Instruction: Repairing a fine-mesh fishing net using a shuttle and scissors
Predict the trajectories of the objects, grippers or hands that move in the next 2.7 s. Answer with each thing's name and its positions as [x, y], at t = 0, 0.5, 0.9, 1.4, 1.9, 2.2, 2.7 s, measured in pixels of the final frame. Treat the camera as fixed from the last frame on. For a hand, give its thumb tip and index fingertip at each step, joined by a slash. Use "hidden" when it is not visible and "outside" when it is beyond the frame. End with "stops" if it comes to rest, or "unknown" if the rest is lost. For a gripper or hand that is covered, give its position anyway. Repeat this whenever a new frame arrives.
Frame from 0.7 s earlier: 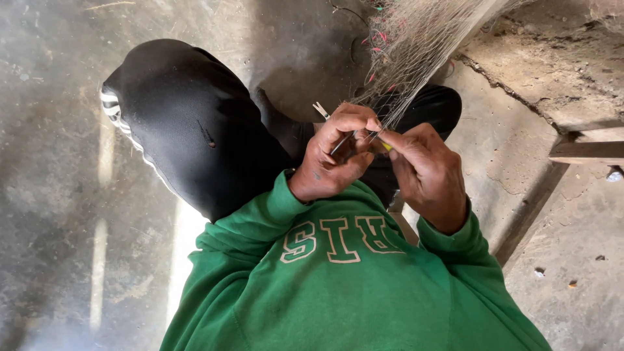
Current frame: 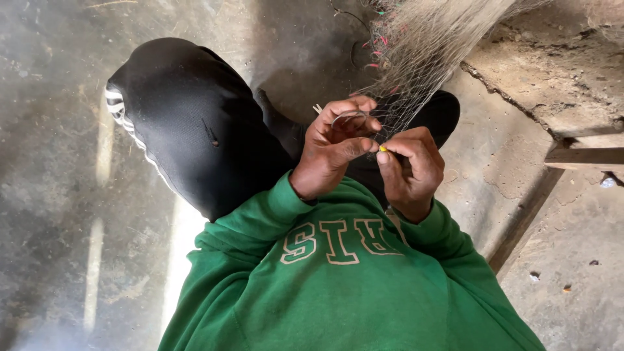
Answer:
yellow netting shuttle: [383, 149] [379, 145] [378, 145] [378, 141] [389, 146] [505, 200] [576, 250]
fine-mesh fishing net: [427, 49] [428, 46] [426, 45] [425, 45] [423, 44] [420, 42] [415, 39]
left hand: [370, 144]/[359, 111] [368, 122]/[376, 119] [372, 130]/[378, 162] [361, 121]/[372, 126] [358, 126]/[369, 139] [343, 122]/[358, 129] [344, 123]/[349, 136]
right hand: [382, 150]/[384, 146] [381, 145]/[380, 141] [380, 144]/[381, 142] [380, 141]/[381, 139] [390, 148]/[391, 137] [539, 200]/[532, 200] [581, 248]/[554, 239]

